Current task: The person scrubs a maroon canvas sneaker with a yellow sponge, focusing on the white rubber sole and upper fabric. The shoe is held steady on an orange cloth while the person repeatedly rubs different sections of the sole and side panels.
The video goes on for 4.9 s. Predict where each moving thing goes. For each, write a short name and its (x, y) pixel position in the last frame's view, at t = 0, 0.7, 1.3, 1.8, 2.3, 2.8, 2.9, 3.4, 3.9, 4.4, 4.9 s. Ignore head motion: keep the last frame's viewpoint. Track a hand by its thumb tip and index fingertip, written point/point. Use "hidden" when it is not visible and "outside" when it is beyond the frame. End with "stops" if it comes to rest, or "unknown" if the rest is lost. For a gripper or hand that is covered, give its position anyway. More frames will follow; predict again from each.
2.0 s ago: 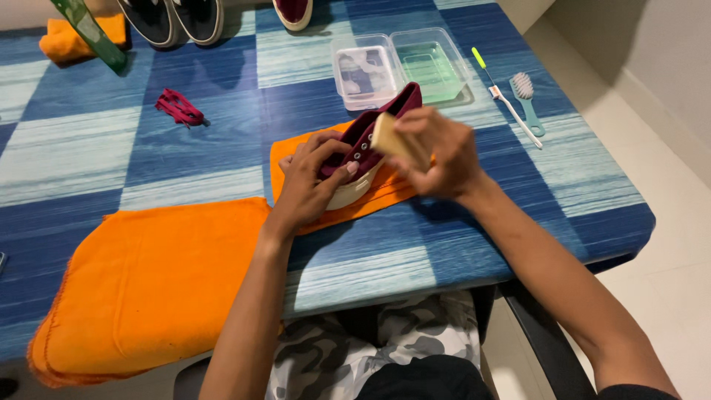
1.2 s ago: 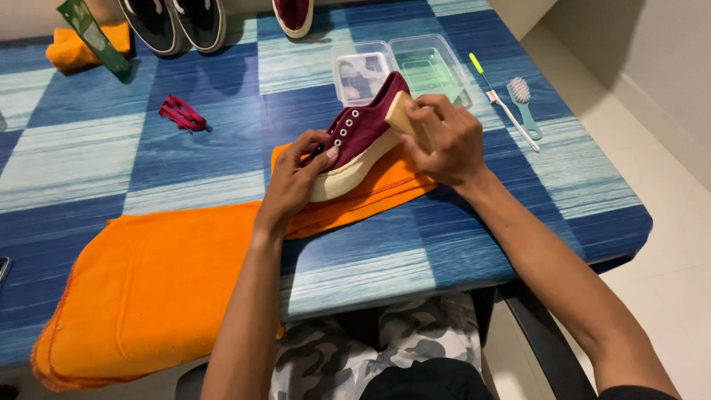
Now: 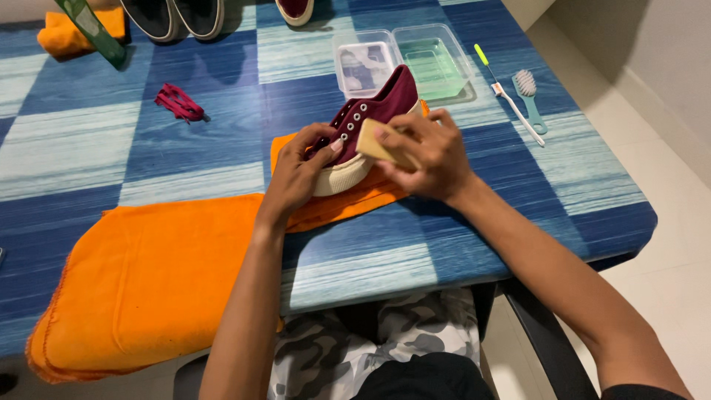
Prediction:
maroon canvas sneaker: (364, 129) (369, 132) (370, 140) (373, 144) (373, 148) (370, 148) (370, 147) stops
pale yellow scrub brush with white bristles: (387, 146) (368, 157) (425, 107) (428, 100) (422, 111) (408, 124) (420, 111) (414, 119) (420, 132) (428, 119) (446, 102)
left hand: (340, 142)/(342, 136) (339, 147)/(339, 142) (347, 151)/(346, 142) (350, 158)/(350, 149) (351, 162)/(351, 153) (351, 161)/(352, 152) (353, 160)/(354, 152) (352, 160)/(354, 153) (351, 161)/(352, 152) (349, 155)/(350, 150) (348, 153)/(348, 148)
right hand: (375, 159)/(378, 137) (359, 173)/(361, 150) (413, 116)/(426, 95) (414, 106)/(426, 83) (409, 119)/(417, 95) (396, 136)/(401, 113) (410, 121)/(415, 95) (403, 127)/(408, 105) (405, 149)/(408, 117) (419, 131)/(424, 99) (436, 118)/(445, 81)

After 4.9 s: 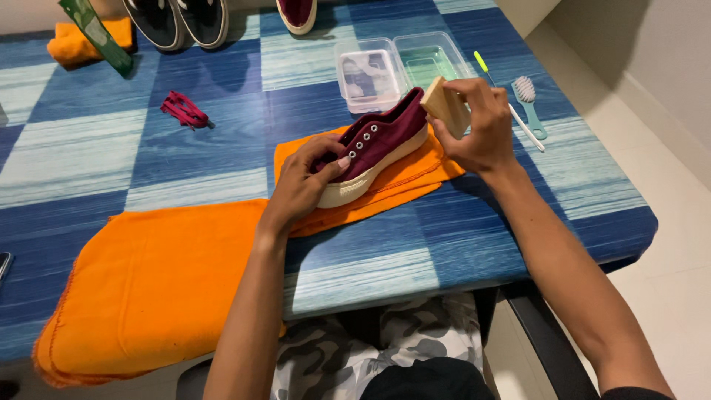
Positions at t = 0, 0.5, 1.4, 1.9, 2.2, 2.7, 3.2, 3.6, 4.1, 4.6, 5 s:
pale yellow scrub brush with white bristles: (446, 108) (413, 134) (384, 144) (423, 113) (437, 98) (441, 93) (408, 125) (354, 185) (433, 101) (367, 158) (414, 116)
right hand: (436, 123)/(445, 87) (403, 146)/(389, 129) (400, 147)/(358, 157) (424, 117)/(404, 114) (432, 106)/(420, 103) (431, 107)/(433, 98) (402, 137)/(393, 127) (350, 198)/(331, 193) (421, 113)/(424, 93) (360, 175)/(352, 154) (399, 128)/(402, 106)

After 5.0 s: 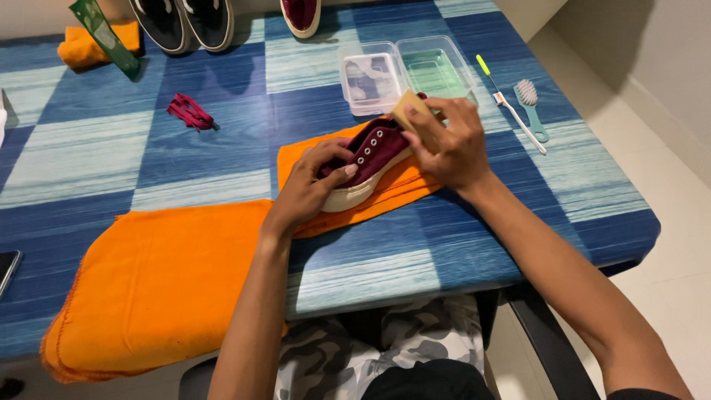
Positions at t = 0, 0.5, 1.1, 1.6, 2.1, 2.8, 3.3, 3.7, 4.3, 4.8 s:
pale yellow scrub brush with white bristles: (418, 120) (373, 177) (409, 133) (401, 147) (420, 125) (387, 152) (448, 103) (373, 161) (427, 114) (379, 178)
left hand: (357, 166)/(359, 159) (338, 157)/(357, 152) (361, 193)/(358, 161) stops
right hand: (403, 131)/(406, 109) (366, 194)/(363, 178) (398, 142)/(404, 130) (387, 162)/(392, 147) (411, 132)/(417, 122) (377, 163)/(380, 149) (433, 107)/(443, 92) (363, 176)/(359, 158) (417, 121)/(421, 102) (368, 195)/(361, 172)

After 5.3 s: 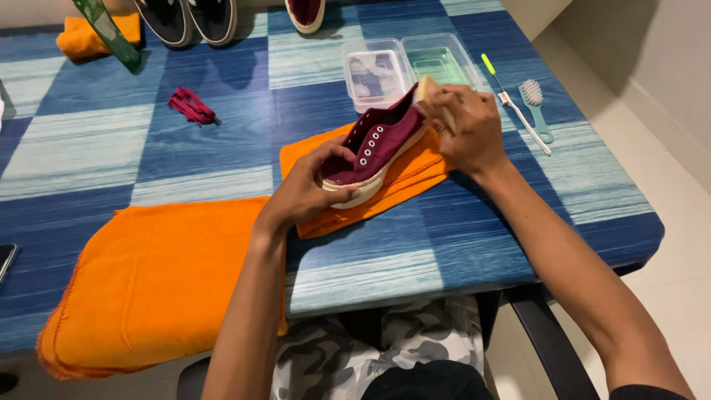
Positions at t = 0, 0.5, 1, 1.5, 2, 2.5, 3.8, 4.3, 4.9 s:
maroon canvas sneaker: (373, 147) (377, 142) (360, 142) (361, 142) (363, 140) (359, 140) (357, 138) (340, 136) (333, 141)
pale yellow scrub brush with white bristles: (435, 107) (440, 106) (446, 108) (421, 132) (410, 148) (442, 112) (444, 114) (434, 125) (396, 176)
left hand: (360, 195)/(358, 157) (363, 209)/(351, 156) (321, 181)/(303, 123) (342, 186)/(303, 130) (343, 186)/(305, 129) (339, 188)/(310, 135) (336, 187)/(290, 139) (301, 159)/(269, 118) (361, 191)/(343, 123)
right hand: (428, 115)/(432, 104) (441, 104)/(448, 75) (448, 108)/(453, 79) (410, 148)/(404, 122) (403, 158)/(397, 127) (443, 130)/(438, 93) (447, 106)/(458, 86) (436, 122)/(451, 92) (384, 199)/(383, 155)

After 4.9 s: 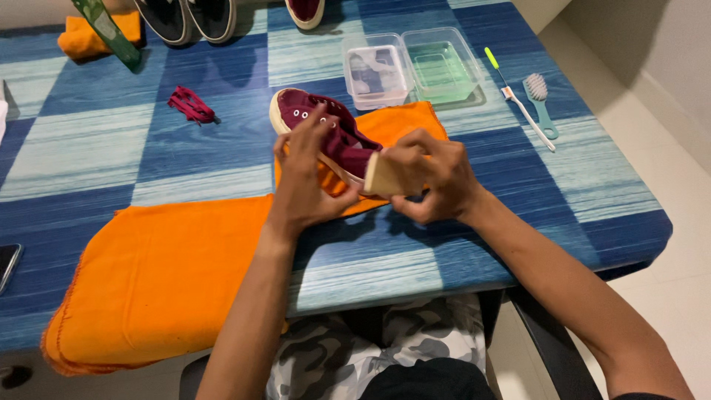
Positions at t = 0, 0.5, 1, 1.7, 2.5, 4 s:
pale yellow scrub brush with white bristles: (394, 176) (394, 149) (401, 139) (416, 133) (390, 184) (402, 147)
left hand: (360, 190)/(340, 122) (375, 195)/(362, 142) (374, 198)/(365, 151) (370, 198)/(361, 152) (373, 191)/(359, 151) (383, 203)/(342, 130)
right hand: (382, 199)/(381, 155) (394, 165)/(386, 130) (397, 154)/(392, 117) (406, 151)/(410, 116) (386, 187)/(371, 166) (402, 138)/(397, 125)

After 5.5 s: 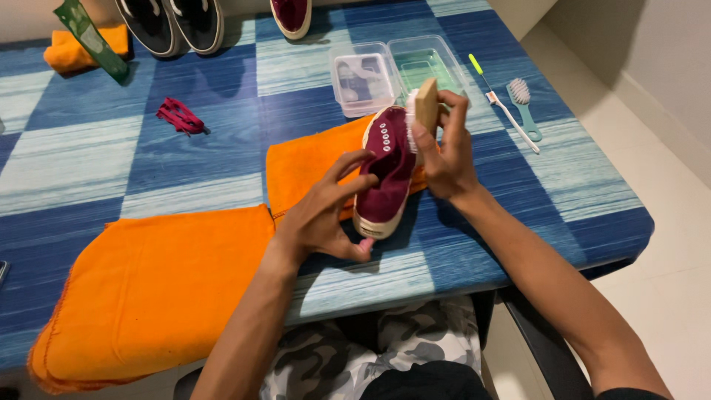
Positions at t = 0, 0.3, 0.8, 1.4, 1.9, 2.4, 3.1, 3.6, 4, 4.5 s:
maroon canvas sneaker: (386, 172) (373, 159) (376, 152) stops
pale yellow scrub brush with white bristles: (422, 113) (416, 115) (382, 148) (363, 175) (378, 156) (376, 153) (362, 171) (355, 181) (375, 167) (384, 155)
left hand: (371, 249)/(381, 183) (339, 220)/(343, 164) (354, 198)/(335, 146) (357, 192)/(339, 141) (363, 191)/(343, 140) (362, 190)/(344, 141) (353, 190)/(343, 146) (355, 196)/(343, 145) (361, 193)/(342, 144) (362, 190)/(340, 142)
right hand: (413, 126)/(433, 94) (403, 128)/(426, 92) (379, 171)/(386, 126) (362, 196)/(359, 154) (376, 179)/(384, 133) (367, 174)/(372, 126) (359, 190)/(357, 149) (353, 199)/(344, 159) (368, 195)/(370, 143) (372, 176)/(379, 133)

